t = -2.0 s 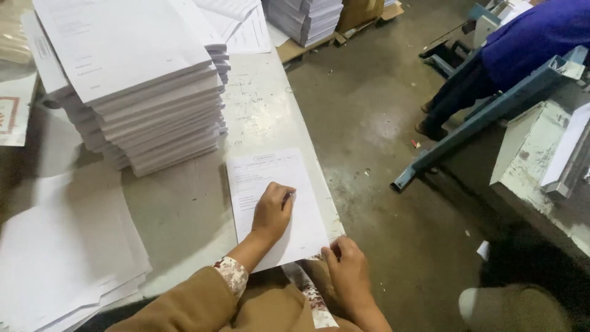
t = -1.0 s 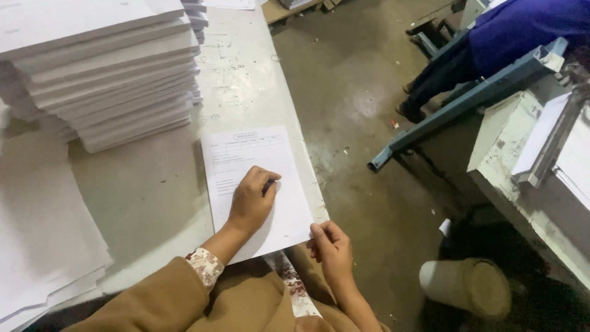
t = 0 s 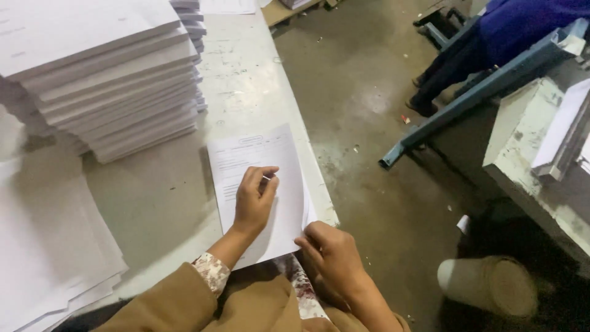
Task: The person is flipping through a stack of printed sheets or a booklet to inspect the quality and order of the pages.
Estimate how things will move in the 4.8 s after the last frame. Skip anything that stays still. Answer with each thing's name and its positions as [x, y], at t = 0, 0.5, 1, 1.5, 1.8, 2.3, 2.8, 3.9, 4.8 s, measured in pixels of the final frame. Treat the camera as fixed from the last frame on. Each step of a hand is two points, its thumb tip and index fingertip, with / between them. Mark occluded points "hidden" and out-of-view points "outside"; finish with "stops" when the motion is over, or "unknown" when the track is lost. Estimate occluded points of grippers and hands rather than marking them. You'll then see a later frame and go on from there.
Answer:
left hand: [274, 178]/[278, 170] [285, 185]/[264, 154] [289, 196]/[257, 150] [288, 194]/[257, 149] [287, 193]/[256, 149] [285, 192]/[257, 149] [275, 192]/[235, 145] [286, 195]/[271, 189] [271, 188]/[252, 162]
right hand: [299, 239]/[314, 247] [298, 245]/[316, 257] [298, 245]/[314, 259] [301, 242]/[315, 258] [303, 243]/[315, 259] [299, 244]/[315, 258] [304, 243]/[320, 248] [300, 247]/[312, 258] [305, 239]/[322, 246]

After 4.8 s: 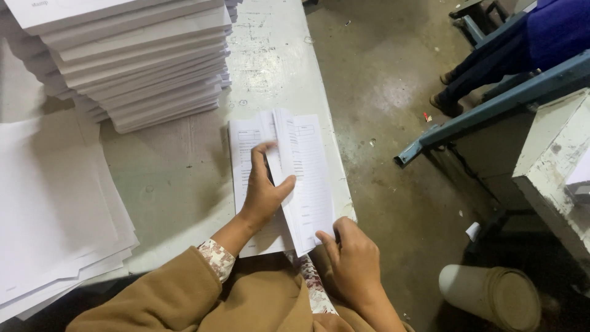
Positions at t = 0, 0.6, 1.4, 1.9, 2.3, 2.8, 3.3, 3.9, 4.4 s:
left hand: [293, 177]/[276, 147] [307, 187]/[292, 174] [304, 179]/[296, 172] [289, 179]/[300, 154] [307, 186]/[288, 167] [305, 182]/[288, 166] [291, 179]/[293, 145] [307, 185]/[288, 176] [306, 181]/[288, 176]
right hand: [322, 234]/[339, 243] [319, 240]/[329, 255] [318, 240]/[332, 253] [315, 239]/[332, 252] [318, 241]/[322, 253] [316, 241]/[327, 254] [324, 234]/[337, 241] [314, 238]/[328, 254] [314, 239]/[328, 254]

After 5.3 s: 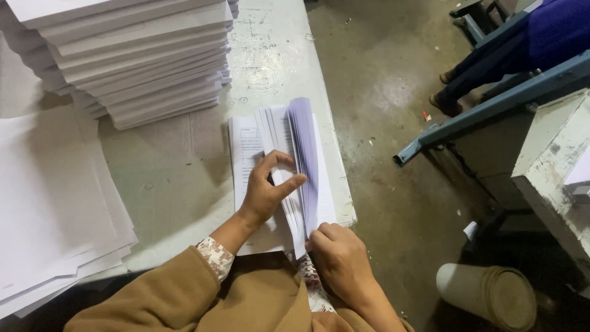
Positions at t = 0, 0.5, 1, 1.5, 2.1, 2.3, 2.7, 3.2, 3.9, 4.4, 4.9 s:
left hand: [303, 177]/[295, 166] [308, 181]/[291, 172] [295, 177]/[278, 147] [305, 179]/[292, 168] [307, 181]/[290, 172] [306, 179]/[288, 172] [294, 175]/[297, 164] [308, 181]/[291, 172] [292, 178]/[282, 165] [307, 182]/[293, 171] [305, 178]/[289, 173]
right hand: [313, 239]/[324, 253] [314, 239]/[323, 254] [318, 235]/[333, 247] [310, 239]/[321, 250] [312, 238]/[325, 252] [313, 238]/[326, 251] [322, 233]/[333, 243] [317, 242]/[319, 255] [319, 233]/[331, 247] [308, 239]/[322, 253] [310, 239]/[324, 255]

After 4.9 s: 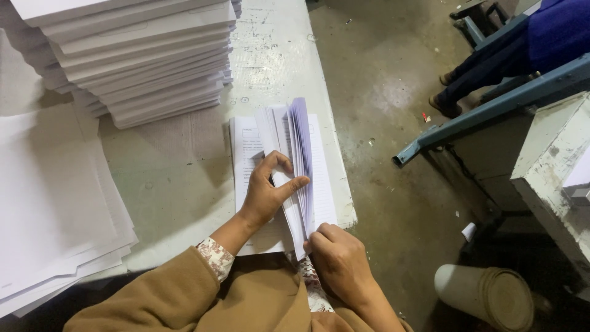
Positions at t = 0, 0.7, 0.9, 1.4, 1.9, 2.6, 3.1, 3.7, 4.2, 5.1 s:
left hand: [306, 179]/[290, 173] [292, 177]/[281, 166] [292, 174]/[298, 166] [310, 182]/[292, 173] [307, 180]/[290, 174] [294, 175]/[299, 169] [309, 181]/[291, 176] [306, 179]/[291, 175] [303, 176]/[289, 176] [297, 176]/[303, 169]
right hand: [311, 239]/[325, 255] [324, 231]/[332, 241] [320, 234]/[331, 245] [313, 241]/[326, 255] [312, 240]/[326, 255] [315, 237]/[328, 250] [313, 240]/[325, 256] [312, 241]/[326, 255] [314, 240]/[328, 253] [328, 235]/[339, 238]

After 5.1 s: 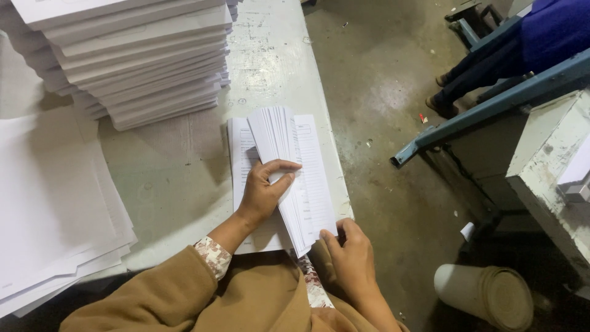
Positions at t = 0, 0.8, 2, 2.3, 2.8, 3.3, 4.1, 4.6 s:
left hand: [293, 175]/[299, 169] [292, 175]/[298, 170] [306, 181]/[289, 161] [303, 179]/[289, 162] [305, 182]/[289, 163] [302, 180]/[289, 164] [299, 178]/[287, 166] [289, 181]/[278, 169]
right hand: [325, 234]/[335, 237] [331, 224]/[332, 237] [310, 236]/[319, 249] [310, 237]/[318, 250] [309, 238]/[320, 251] [308, 239]/[320, 251] [309, 238]/[320, 250] [314, 235]/[326, 245]

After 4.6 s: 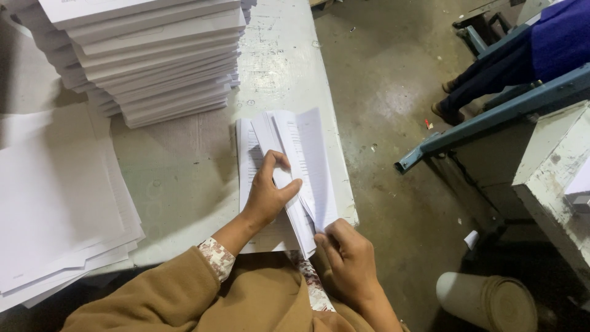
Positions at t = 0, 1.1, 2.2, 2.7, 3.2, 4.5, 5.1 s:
left hand: [296, 182]/[286, 170] [311, 182]/[296, 171] [295, 181]/[283, 144] [312, 182]/[295, 150] [309, 182]/[294, 150] [302, 182]/[290, 149] [293, 179]/[299, 155]
right hand: [320, 236]/[332, 247] [313, 236]/[325, 250] [325, 226]/[339, 237] [312, 236]/[325, 250] stops

